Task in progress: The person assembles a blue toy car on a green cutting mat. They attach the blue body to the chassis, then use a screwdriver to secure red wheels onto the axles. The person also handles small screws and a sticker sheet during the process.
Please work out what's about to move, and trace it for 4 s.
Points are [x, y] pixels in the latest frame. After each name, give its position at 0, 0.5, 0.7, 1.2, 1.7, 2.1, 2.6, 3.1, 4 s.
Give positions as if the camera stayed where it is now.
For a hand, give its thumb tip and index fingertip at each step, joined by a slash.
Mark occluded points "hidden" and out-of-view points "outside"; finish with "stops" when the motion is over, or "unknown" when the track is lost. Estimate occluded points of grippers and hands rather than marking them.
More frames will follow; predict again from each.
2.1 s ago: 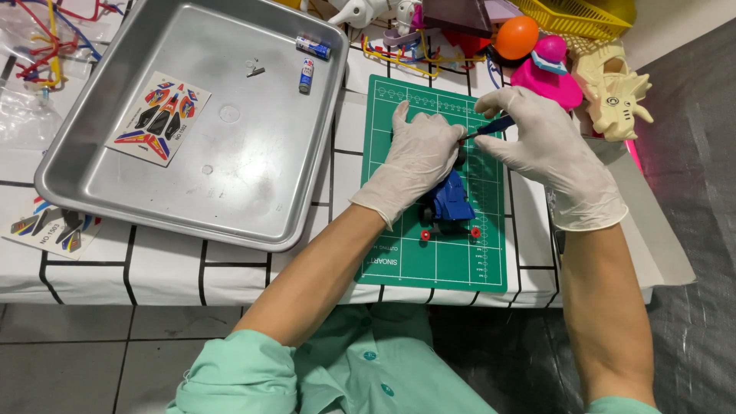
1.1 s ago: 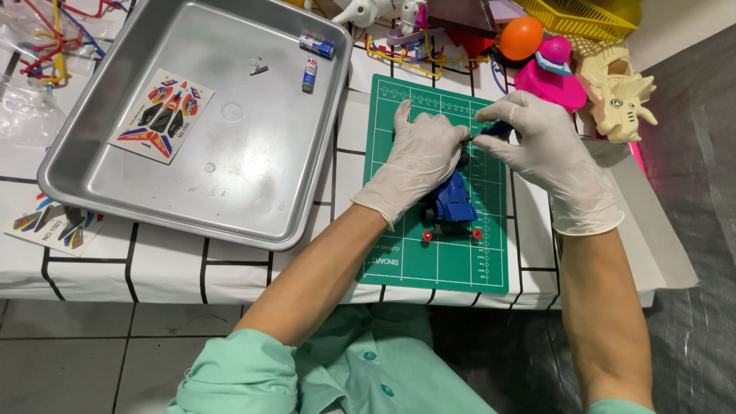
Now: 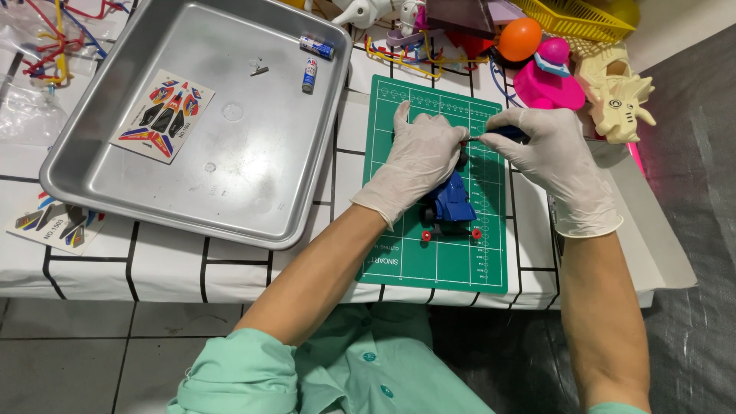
blue-handled screwdriver: [498, 133] [535, 120] [547, 105] [547, 115] [548, 115] [554, 115] [562, 180] [566, 234] [567, 232]
tiny metal screw: hidden hidden hidden hidden hidden [330, 35] [498, 180] [513, 218] [520, 219]
left hand: [453, 147]/[463, 141] [458, 138]/[456, 138] [480, 103]/[484, 83] [254, 56]/[263, 53] [239, 49]/[249, 49] [324, 24]/[330, 16] [492, 188]/[501, 173] [513, 223]/[517, 191] [522, 226]/[529, 194]
right hand: [484, 138]/[484, 126] [518, 117]/[523, 107] [530, 103]/[532, 93] [533, 108]/[537, 96] [530, 111]/[537, 94] [537, 108]/[545, 95] [549, 181]/[558, 165] [549, 234]/[561, 225] [552, 231]/[564, 223]

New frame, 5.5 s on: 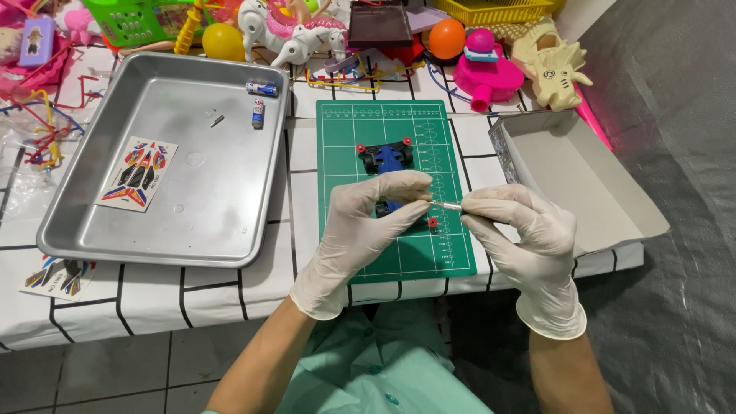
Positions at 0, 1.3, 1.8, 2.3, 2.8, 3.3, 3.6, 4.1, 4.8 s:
blue-handled screwdriver: [471, 209] [485, 219] [464, 217] [453, 216] stops
tiny metal screw: [431, 202] [444, 218] [435, 224] [427, 224] hidden hidden hidden hidden hidden
left hand: [433, 202]/[433, 179] [415, 216]/[423, 193] [429, 240]/[431, 213] [433, 233]/[434, 214] [433, 235]/[433, 219] stops
right hand: [458, 207]/[460, 206] [478, 223]/[483, 215] [467, 216]/[451, 216] [459, 218]/[441, 218] [456, 217]/[440, 217] [456, 219]/[440, 217] [449, 216]/[441, 210] [450, 222]/[440, 210] [449, 225]/[442, 211]

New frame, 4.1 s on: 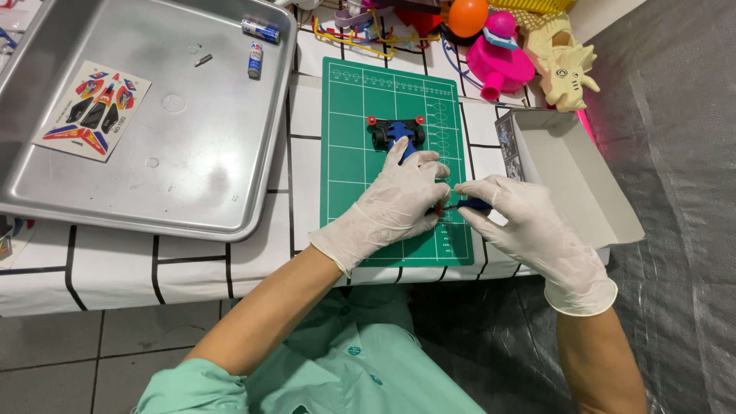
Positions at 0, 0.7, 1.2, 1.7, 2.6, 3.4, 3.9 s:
right hand: [464, 208]/[457, 195] [462, 212]/[458, 196] [458, 216]/[456, 191] [464, 215]/[460, 202] [467, 216]/[461, 207] [466, 218]/[459, 207] [462, 219]/[459, 213]

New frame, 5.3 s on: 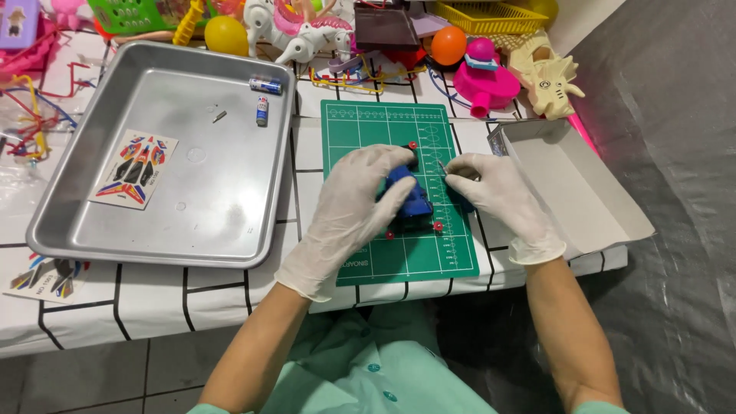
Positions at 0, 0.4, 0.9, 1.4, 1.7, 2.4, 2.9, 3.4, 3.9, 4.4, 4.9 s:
blue toy car: [405, 190] [428, 202] [428, 202] [428, 202] [428, 202] [469, 197] [467, 199] [444, 183] [449, 158] [432, 167] [396, 173]
blue-handled screwdriver: [455, 186] [449, 172] [350, 136] [242, 201] stops
plain gray cardboard box base: [570, 184] [570, 184] [570, 184] [570, 184] [570, 184] [560, 191] [573, 193] [552, 188] [402, 188] [391, 200] [391, 200]
left hand: [415, 182]/[415, 154] [393, 190]/[381, 160] [368, 194]/[369, 175] [364, 196]/[352, 180] [376, 200]/[370, 178] [428, 199]/[375, 148] [417, 195]/[369, 142] [387, 176]/[342, 135] [378, 158]/[334, 102] [394, 170]/[357, 128] [382, 166]/[341, 127]
right hand: [445, 180]/[443, 170] [438, 157]/[436, 151] [336, 125]/[323, 112] [234, 180]/[229, 179] [352, 147]/[338, 141] [578, 263]/[574, 243] [632, 267]/[595, 247] [591, 270]/[555, 264] [395, 261]/[389, 266] [434, 168]/[435, 134] [374, 162]/[381, 143]

